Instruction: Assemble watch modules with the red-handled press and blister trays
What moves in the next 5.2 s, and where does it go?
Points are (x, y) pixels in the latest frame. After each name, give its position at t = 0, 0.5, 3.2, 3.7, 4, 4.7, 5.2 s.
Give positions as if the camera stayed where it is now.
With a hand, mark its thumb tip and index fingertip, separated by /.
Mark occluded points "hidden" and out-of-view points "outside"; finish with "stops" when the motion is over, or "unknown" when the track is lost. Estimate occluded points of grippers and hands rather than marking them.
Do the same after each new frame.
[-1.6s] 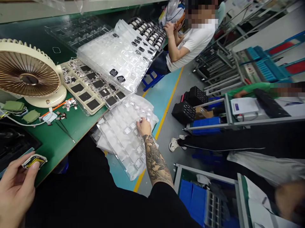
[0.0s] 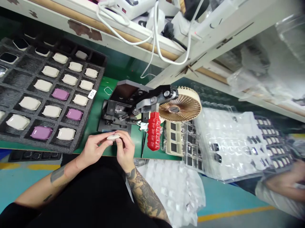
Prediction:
red press handle: (154, 131) (171, 145) hidden (149, 136) stops
black tweezers: (143, 144) (143, 144) (143, 144) (143, 144) (143, 144) (143, 150) (139, 144)
watch module with yellow-edged battery: (113, 138) (112, 139) outside (10, 98) stops
cream watch back cover: (113, 137) (113, 138) outside (10, 97) stops
left hand: (111, 141)/(115, 133) (112, 141)/(114, 132) (8, 77)/(21, 71) (50, 38)/(38, 45) unknown
right hand: (117, 139)/(113, 136) (155, 121)/(153, 107) unknown

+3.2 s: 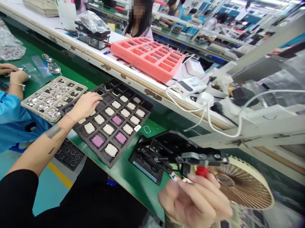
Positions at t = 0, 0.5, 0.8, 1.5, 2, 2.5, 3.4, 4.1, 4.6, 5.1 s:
black tweezers: (174, 208) (174, 208) (174, 208) (176, 211) (170, 202) (178, 207) outside (156, 193) stops
watch module with yellow-edged battery: (91, 111) (98, 114) (98, 114) (98, 114) (98, 114) (98, 114) hidden hidden hidden hidden
cream watch back cover: (91, 111) (99, 113) (99, 113) (99, 113) (99, 113) (99, 113) hidden hidden hidden hidden
left hand: (100, 102)/(105, 100) (128, 89)/(117, 89) unknown

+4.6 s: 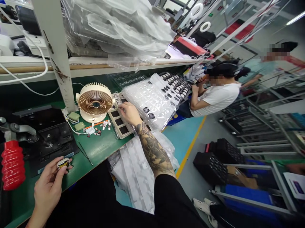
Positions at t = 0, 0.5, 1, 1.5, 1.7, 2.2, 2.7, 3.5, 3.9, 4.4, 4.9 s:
left hand: (66, 166)/(63, 156) (66, 166)/(62, 160) (66, 166)/(64, 161) (60, 164)/(59, 161) (60, 161)/(60, 158) (73, 165)/(75, 164) (70, 166)/(74, 166) (66, 166)/(65, 163) (75, 167)/(70, 161) (71, 165)/(59, 153) (71, 165)/(63, 152)
right hand: (121, 109)/(117, 108) (114, 103)/(112, 104) (117, 105)/(112, 105) (119, 111)/(117, 111) (92, 142)/(87, 141) (73, 157)/(68, 158) (70, 169)/(66, 160) (76, 174)/(72, 162) (129, 151)/(126, 146) (123, 146)/(122, 145) (125, 147)/(122, 144)

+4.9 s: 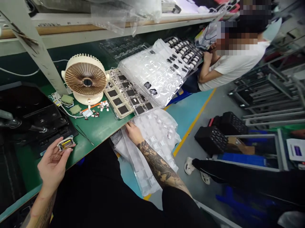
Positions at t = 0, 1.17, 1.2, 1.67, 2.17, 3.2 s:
watch module with yellow-edged battery: (66, 144) (54, 145) (54, 144) (55, 147) (51, 150) (49, 160)
cream watch back cover: hidden (57, 150) (59, 149) (57, 145) (50, 149) (49, 159)
left hand: (72, 147)/(62, 137) (56, 150)/(53, 139) (55, 149)/(53, 139) (58, 150)/(55, 139) (47, 153)/(50, 143) (55, 163)/(50, 157)
right hand: (127, 127)/(123, 125) (64, 152)/(54, 146) (65, 151)/(55, 145) (63, 148)/(52, 145) (57, 149)/(48, 141) outside

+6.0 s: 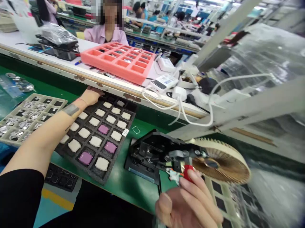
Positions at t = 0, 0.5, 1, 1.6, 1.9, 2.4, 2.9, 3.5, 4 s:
black tweezers: hidden (158, 182) (195, 226) (168, 205) (165, 204) (159, 192) (178, 206) outside (160, 189)
watch module with yellow-edged battery: hidden hidden (121, 183) (143, 187) (142, 185) (142, 187) (151, 188) (149, 193) (149, 193)
left hand: (99, 96)/(103, 95) (110, 87)/(98, 89) (121, 189)/(117, 167) (147, 193)/(146, 178) (145, 190)/(144, 176) (145, 191)/(144, 175) (154, 188)/(152, 177) (153, 198)/(149, 180) (152, 197)/(149, 191)

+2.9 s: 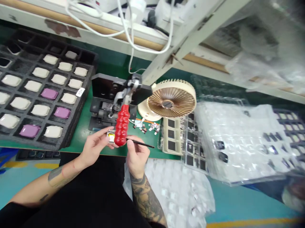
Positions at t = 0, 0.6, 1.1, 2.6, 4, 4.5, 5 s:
black tweezers: (137, 142) (241, 148) (129, 135) stops
left hand: (111, 136)/(114, 127) (116, 143)/(116, 131) (115, 143)/(115, 139) (116, 140)/(120, 139) unknown
right hand: (127, 140)/(125, 138) (235, 137)/(235, 132) (149, 138)/(144, 131) (124, 139)/(122, 136) (154, 173)/(154, 167) (175, 197)/(180, 193) (175, 199)/(178, 195)

